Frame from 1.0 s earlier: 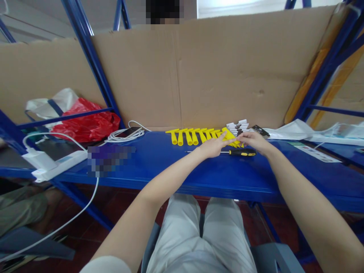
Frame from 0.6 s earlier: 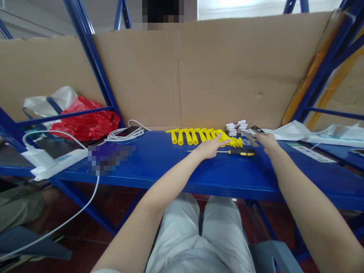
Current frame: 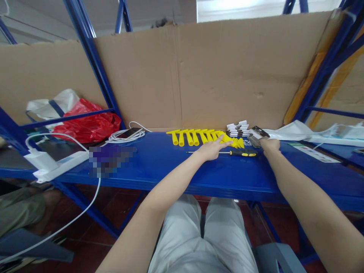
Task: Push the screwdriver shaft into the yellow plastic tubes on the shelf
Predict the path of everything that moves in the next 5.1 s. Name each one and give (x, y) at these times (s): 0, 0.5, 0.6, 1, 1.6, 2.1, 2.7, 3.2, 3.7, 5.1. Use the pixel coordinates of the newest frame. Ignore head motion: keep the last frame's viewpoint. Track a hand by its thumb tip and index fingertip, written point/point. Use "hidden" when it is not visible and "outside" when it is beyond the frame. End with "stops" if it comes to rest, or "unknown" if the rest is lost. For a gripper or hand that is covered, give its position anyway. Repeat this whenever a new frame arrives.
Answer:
yellow plastic scraper handle: (221, 142) (222, 142) (221, 142) (222, 142) (223, 143) (223, 142) (224, 144) (226, 142) (226, 142) (212, 138)
left hand: (214, 149)/(232, 142) (215, 150)/(232, 142) (215, 150)/(232, 142) (216, 150)/(233, 143) (216, 150)/(234, 143) (217, 150)/(235, 144) (217, 151)/(235, 145) (218, 150)/(228, 142) (219, 150)/(229, 142) (211, 142)/(219, 131)
right hand: (257, 138)/(259, 139) (255, 141)/(260, 141) (253, 142)/(261, 142) (247, 138)/(258, 142) (251, 145)/(255, 146) (250, 142)/(258, 143) (250, 142)/(258, 142) (240, 135)/(240, 128) (235, 141)/(225, 134) (236, 137)/(238, 134)

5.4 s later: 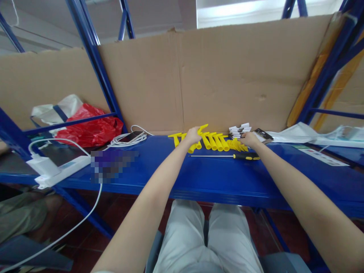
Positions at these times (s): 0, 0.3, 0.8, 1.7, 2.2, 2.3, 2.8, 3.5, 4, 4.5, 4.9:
yellow plastic scraper handle: (197, 133) (189, 134) (190, 135) (192, 139) (194, 137) (195, 136) (211, 138) (223, 140) (226, 141) (221, 144) (215, 144)
left hand: (197, 138)/(201, 128) (192, 136)/(191, 130) unknown
right hand: (240, 140)/(239, 141) (241, 140)/(239, 141) (244, 139)/(241, 140) (247, 140)/(244, 142) (246, 139)/(243, 141) (245, 139)/(243, 141) (242, 125)/(238, 131) (242, 130)/(243, 131) (240, 131)/(244, 129) (234, 134)/(235, 130) (224, 140)/(223, 135)

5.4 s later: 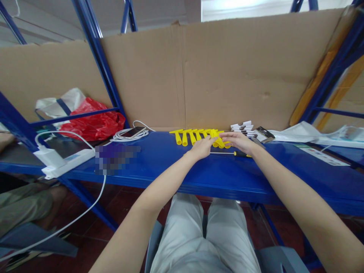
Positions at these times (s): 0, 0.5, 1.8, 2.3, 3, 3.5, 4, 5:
metal scraper blade: hidden (258, 142) (258, 142) (248, 137) (235, 130) (219, 139) (220, 140) (223, 142)
right hand: (221, 139)/(219, 136) (254, 138)/(258, 140) unknown

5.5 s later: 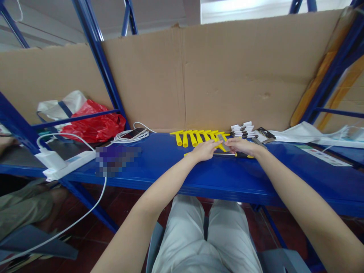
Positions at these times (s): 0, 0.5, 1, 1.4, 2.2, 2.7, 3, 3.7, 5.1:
right hand: (220, 144)/(226, 148) (219, 143)/(226, 147) (242, 138)/(241, 140) (241, 145)/(237, 140) (236, 147)/(230, 144) (238, 146)/(234, 143) (237, 145)/(233, 140) (235, 132)/(239, 135) (230, 134)/(234, 134)

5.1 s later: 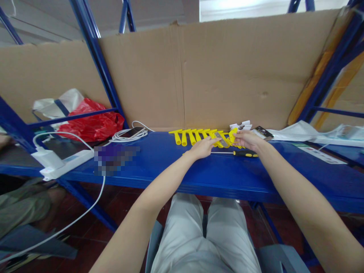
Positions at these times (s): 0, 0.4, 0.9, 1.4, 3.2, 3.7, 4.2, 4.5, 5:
yellow plastic scraper handle: (213, 143) (214, 141) (219, 143) (218, 144) (219, 147) stops
yellow plastic clamp plate: (233, 136) (231, 132) (231, 135) (227, 138) (228, 145) (228, 145) (228, 146) (229, 146) (231, 147)
left hand: (212, 145)/(220, 139) (211, 141)/(221, 136) (220, 143)/(226, 135) (220, 146)/(222, 133) (221, 148)/(226, 143) (221, 149)/(227, 143) (221, 149)/(227, 143) (222, 149)/(228, 144) (222, 149)/(230, 145)
right hand: (228, 133)/(232, 133) (228, 131)/(233, 132) (229, 132)/(233, 133) (222, 136)/(229, 137) (249, 145)/(250, 145) (249, 145)/(250, 147) (247, 141)/(248, 143) (230, 137)/(232, 138) (227, 140)/(227, 141)

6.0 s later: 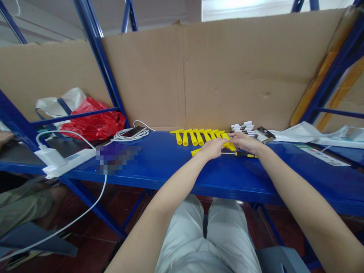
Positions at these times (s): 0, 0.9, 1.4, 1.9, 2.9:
yellow plastic scraper handle: (221, 146) (217, 144) (211, 136) (209, 145) (211, 148)
yellow plastic clamp plate: (230, 145) (225, 142) (219, 130) (218, 133) (220, 135)
left hand: (221, 147)/(226, 143) (216, 146)/(223, 136) (211, 138)/(216, 125) (217, 142)/(217, 137) (222, 146)/(220, 142)
right hand: (226, 142)/(226, 137) (219, 141)/(224, 142) (251, 137)/(250, 138) (257, 146)/(256, 147) (236, 136)/(236, 138)

